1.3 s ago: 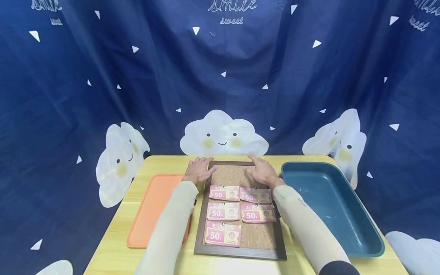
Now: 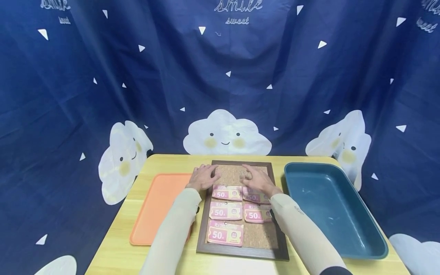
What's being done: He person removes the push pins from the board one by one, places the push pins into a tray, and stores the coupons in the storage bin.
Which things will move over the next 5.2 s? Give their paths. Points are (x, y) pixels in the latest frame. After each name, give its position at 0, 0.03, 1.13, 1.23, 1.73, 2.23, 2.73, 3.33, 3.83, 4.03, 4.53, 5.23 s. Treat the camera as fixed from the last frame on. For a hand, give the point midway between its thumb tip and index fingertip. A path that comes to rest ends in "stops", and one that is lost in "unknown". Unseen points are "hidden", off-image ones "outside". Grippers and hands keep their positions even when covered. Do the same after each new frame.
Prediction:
left hand: (218, 170) (218, 171) (221, 178) (222, 179) (224, 183) (226, 185) stops
right hand: (240, 172) (240, 173) (238, 180) (237, 181) (236, 184) (236, 187) (235, 188) stops

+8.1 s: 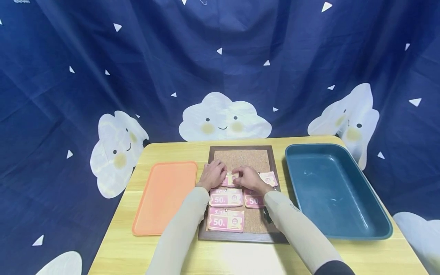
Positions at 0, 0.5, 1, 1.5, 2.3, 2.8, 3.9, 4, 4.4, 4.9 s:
pink paper coupon: (229, 179) (228, 177) (229, 174) (233, 170) (236, 165) (239, 165) (247, 158) (249, 158) (253, 157) (261, 156)
left hand: (225, 171) (223, 170) (221, 168) (219, 165) (209, 165) (204, 165) (199, 167) stops
right hand: (231, 178) (232, 176) (235, 172) (238, 166) (243, 161) (245, 160) (255, 154) (256, 154) (261, 152) (270, 151)

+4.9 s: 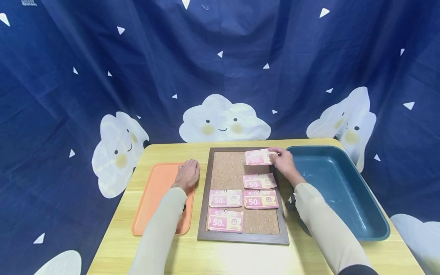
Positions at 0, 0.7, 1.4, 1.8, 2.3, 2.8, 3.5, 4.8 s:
pink paper coupon: (261, 157) (277, 152) (287, 152) (291, 156) (294, 160) (297, 161) (304, 166) (301, 171)
left hand: (197, 168) (194, 169) (192, 170) stops
right hand: (269, 152) (283, 150) (291, 150) (295, 154) (298, 158) (301, 162) (310, 168) (308, 167)

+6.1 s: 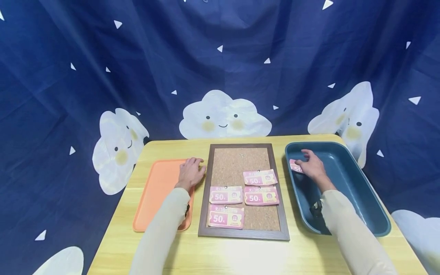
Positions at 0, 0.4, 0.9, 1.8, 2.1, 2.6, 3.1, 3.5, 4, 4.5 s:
left hand: (203, 164) (208, 163) (214, 162) (222, 163) (226, 164) (230, 165) (233, 167) (235, 166) (240, 167) (246, 168)
right hand: (300, 155) (297, 154) (293, 152) (281, 151) (277, 152) (270, 158) (268, 162) (267, 165) (267, 169) (267, 170)

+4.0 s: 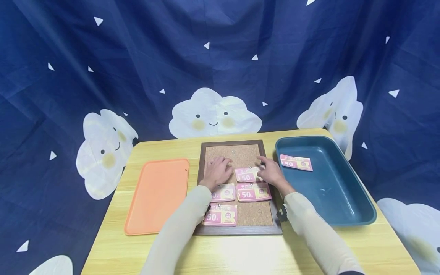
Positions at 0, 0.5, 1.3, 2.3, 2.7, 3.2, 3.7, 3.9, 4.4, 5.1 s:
left hand: (232, 165) (237, 166) (245, 169) (248, 168) stops
right hand: (258, 165) (259, 167) (258, 171) (257, 173) stops

